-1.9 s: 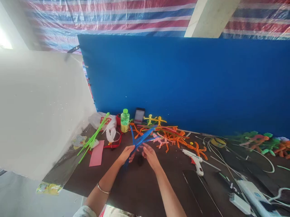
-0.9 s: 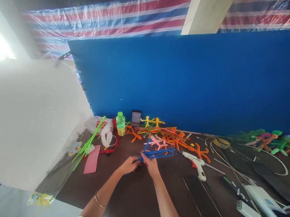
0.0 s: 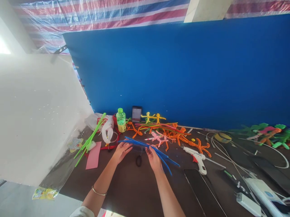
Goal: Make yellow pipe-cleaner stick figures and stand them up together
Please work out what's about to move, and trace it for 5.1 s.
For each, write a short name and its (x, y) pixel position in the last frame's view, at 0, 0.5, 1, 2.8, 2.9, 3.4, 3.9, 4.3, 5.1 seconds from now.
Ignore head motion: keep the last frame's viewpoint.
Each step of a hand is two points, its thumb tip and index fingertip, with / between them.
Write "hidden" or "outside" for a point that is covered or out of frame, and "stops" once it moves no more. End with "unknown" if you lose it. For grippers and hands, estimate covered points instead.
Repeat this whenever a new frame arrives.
bunch of blue pipe cleaners: (147, 146) (139, 148) (138, 149) (146, 162) (147, 159) (129, 144) (129, 141) (130, 140) (134, 141)
bunch of multicolored pipe cleaners: (158, 125) (158, 125) (158, 125) (158, 125) (158, 125) (158, 125) (151, 125) (154, 118) (139, 132)
left hand: (128, 145)/(128, 139) (132, 147)/(133, 142) (131, 146)/(131, 146) unknown
right hand: (150, 147)/(151, 147) (143, 149)/(144, 148) (142, 150)/(142, 148) (158, 153)/(157, 153) (153, 152)/(152, 151) (157, 147)/(156, 145) (166, 129)/(163, 123) (166, 124)/(163, 120) (150, 137)/(144, 132)

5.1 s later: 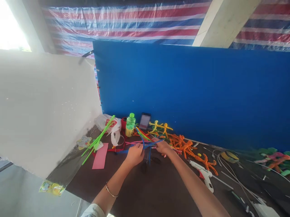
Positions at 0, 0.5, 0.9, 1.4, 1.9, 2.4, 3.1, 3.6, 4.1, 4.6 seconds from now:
bunch of blue pipe cleaners: (142, 147) (140, 150) (140, 152) (141, 155) (143, 155) (135, 156) (139, 156) (141, 159) stops
bunch of multicolored pipe cleaners: (146, 139) (146, 139) (142, 156) (143, 158) (146, 159) (137, 160) (140, 161) (144, 165) stops
left hand: (144, 151)/(144, 151) (140, 154)/(143, 146) (144, 157)/(147, 150) (143, 161)/(146, 156) (143, 164)/(146, 156) (144, 158)/(145, 149) (142, 159)/(148, 159) (143, 159)/(149, 159) (143, 158)/(149, 159) (141, 151)/(145, 149)

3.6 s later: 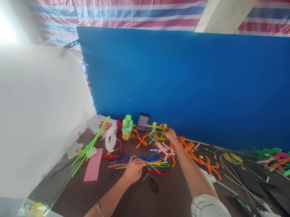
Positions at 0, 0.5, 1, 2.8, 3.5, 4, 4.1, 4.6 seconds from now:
green figure with orange arms: hidden hidden hidden (169, 128) (180, 133) (182, 133) (182, 134) (179, 127)
teal stick figure: (153, 138) (153, 138) (153, 138) (153, 138) (153, 138) (156, 125) (156, 124) (156, 126)
left hand: (141, 166)/(148, 166) (142, 165)/(148, 166) (139, 157)/(144, 155) (152, 134)/(151, 132) (156, 137)/(156, 133) (158, 131)/(159, 128) (158, 130)/(158, 126) (157, 132)/(156, 130)
right hand: (163, 130)/(165, 130) (164, 130)/(165, 127) (155, 125)/(155, 124) (168, 130)/(169, 126) (176, 133)/(177, 130) (178, 134)/(179, 131) (177, 135)/(178, 132) (174, 126)/(178, 124)

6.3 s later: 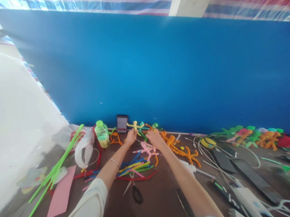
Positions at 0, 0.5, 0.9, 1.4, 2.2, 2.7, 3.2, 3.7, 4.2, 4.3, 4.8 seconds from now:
pale yellow stick figure: (135, 127) (136, 129) (135, 127) (133, 129) (130, 134) (133, 138) (131, 137) (134, 141) (136, 131) (136, 129) (135, 127)
pink stick figure: (148, 150) (148, 150) (145, 140) (141, 138) (133, 135) (139, 132) (149, 135) (147, 136) (152, 135) (152, 138) (148, 138)
orange figure with pink arms: (155, 156) (155, 156) (143, 137) (139, 137) (132, 137) (135, 133) (143, 136) (149, 138) (152, 137) (151, 139) (148, 137)
right hand: (150, 137)/(148, 138) (151, 138)/(144, 137) (154, 131)/(149, 127) (153, 134)/(147, 132) (148, 134)/(146, 136) unknown

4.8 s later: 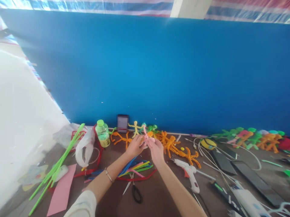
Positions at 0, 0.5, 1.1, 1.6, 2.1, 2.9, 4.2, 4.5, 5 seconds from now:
pink stick figure: (148, 139) (151, 138) (143, 128) (140, 129) stops
orange figure with pink arms: (148, 137) (135, 130) (133, 127) (134, 127) (133, 129) stops
orange stick figure: (125, 139) (125, 139) (125, 139) (125, 139) (127, 139) (124, 138) (116, 130) (128, 134) (170, 122)
left hand: (142, 143)/(144, 136) (133, 132)/(134, 132) (132, 130)/(134, 129) (132, 134)/(133, 131) (122, 142)/(125, 139) (121, 141)/(124, 139) (117, 133)/(118, 132) (125, 138)/(127, 135) (132, 145)/(134, 142)
right hand: (150, 138)/(150, 141) (151, 132)/(154, 132) (144, 127)/(144, 125) (143, 130)/(144, 126) (140, 140)/(133, 136) (133, 137)/(130, 134) (135, 148)/(132, 149) (138, 145)/(136, 138) (172, 123)/(174, 119)

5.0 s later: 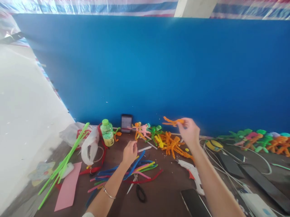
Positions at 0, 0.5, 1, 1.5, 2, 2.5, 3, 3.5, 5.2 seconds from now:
bright yellow stick figure: (160, 142) (160, 142) (160, 142) (160, 142) (160, 142) (160, 142) (160, 142) (161, 134) (156, 143)
orange stick figure: (176, 122) (174, 128) stops
orange stick figure: (192, 157) (192, 157) (192, 157) (192, 157) (192, 157) (192, 157) (192, 157) (192, 157) (188, 133)
right hand: (177, 123)/(180, 119) (175, 126)/(176, 125) (171, 129)/(172, 131) (175, 126)/(177, 126) (185, 130)/(186, 130) (180, 136)/(180, 135) (177, 127)/(179, 123) (166, 137)/(162, 135) (187, 134)/(190, 137)

